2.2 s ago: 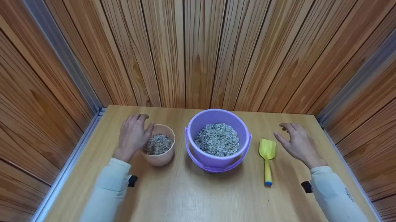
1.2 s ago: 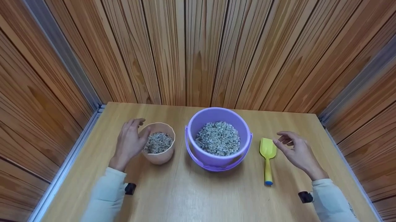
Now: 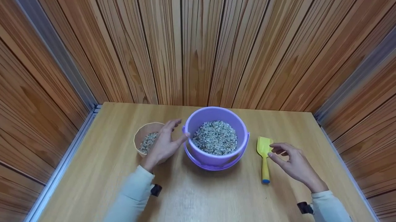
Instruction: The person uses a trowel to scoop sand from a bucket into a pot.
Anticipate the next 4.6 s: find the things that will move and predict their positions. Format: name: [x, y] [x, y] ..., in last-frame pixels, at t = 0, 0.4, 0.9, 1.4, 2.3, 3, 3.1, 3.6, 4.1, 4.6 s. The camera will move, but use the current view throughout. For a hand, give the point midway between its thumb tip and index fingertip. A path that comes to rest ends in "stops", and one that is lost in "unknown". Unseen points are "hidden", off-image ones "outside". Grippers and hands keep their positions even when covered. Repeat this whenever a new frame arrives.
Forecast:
left hand: [188, 126] [195, 132] [197, 134] unknown
right hand: [272, 151] [272, 154] [273, 158] [273, 165] [268, 170] [266, 172] [266, 173] [267, 173] [270, 172] [277, 169]

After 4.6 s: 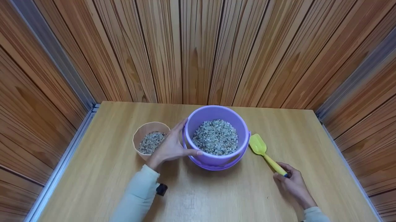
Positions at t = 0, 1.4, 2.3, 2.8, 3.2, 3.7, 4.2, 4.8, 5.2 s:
yellow plastic trowel with blue tip: [265, 156] [267, 155] [270, 152] [277, 144] [281, 138] [282, 130] [280, 125] [272, 126] [264, 127]
right hand: [278, 168] [282, 163] [281, 159] [290, 152] [296, 148] [300, 141] [298, 135] [291, 132] [281, 132]

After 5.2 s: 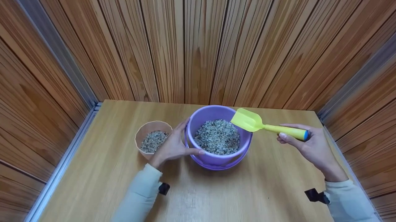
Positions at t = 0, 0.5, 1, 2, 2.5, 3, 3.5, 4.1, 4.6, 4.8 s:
yellow plastic trowel with blue tip: [266, 127] [258, 128] [252, 129] [243, 133] [242, 133] [241, 132] [240, 131] [231, 129] [223, 130] [223, 129]
right hand: [283, 132] [273, 131] [264, 130] [252, 133] [250, 133] [250, 131] [249, 131] [240, 130] [233, 131] [234, 130]

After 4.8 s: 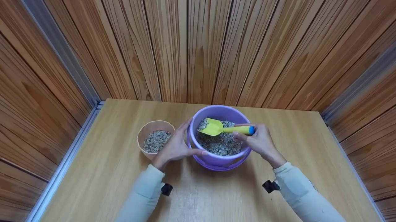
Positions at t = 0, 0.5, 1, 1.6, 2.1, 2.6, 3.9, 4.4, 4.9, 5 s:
yellow plastic trowel with blue tip: [225, 129] [230, 128] [236, 126] [241, 125] [243, 125] [243, 125] [202, 126] [178, 129] [171, 130] [171, 130]
left hand: [202, 134] [201, 133] [201, 134] [201, 133] [184, 128] [159, 129] [151, 139] stops
right hand: [237, 131] [244, 129] [253, 128] [261, 129] [262, 129] [262, 129] [219, 127] [191, 130] [180, 129] [179, 129]

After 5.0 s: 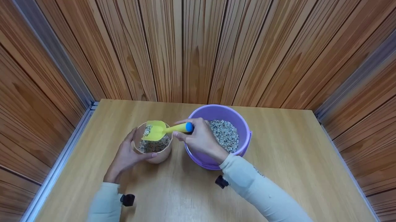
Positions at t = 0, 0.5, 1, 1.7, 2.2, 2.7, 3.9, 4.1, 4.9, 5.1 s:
yellow plastic trowel with blue tip: [168, 130] [168, 130] [171, 128] [172, 132] [173, 134] [173, 134] [190, 124] [198, 124] [235, 121] [239, 125]
right hand: [176, 129] [175, 129] [179, 128] [179, 133] [179, 135] [178, 134] [203, 124] [213, 123] [253, 123] [256, 127]

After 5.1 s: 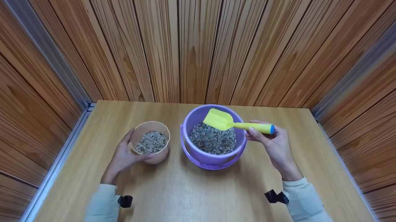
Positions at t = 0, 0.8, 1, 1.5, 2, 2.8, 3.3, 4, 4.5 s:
yellow plastic trowel with blue tip: [236, 125] [236, 127] [237, 127] [236, 126] [237, 128] [238, 134] [233, 134] [224, 133] [218, 132]
left hand: [145, 141] [145, 141] [146, 138] [171, 127] [193, 129] [198, 131] stops
right hand: [253, 127] [253, 129] [254, 129] [254, 128] [254, 130] [251, 133] [242, 133] [231, 133] [226, 133]

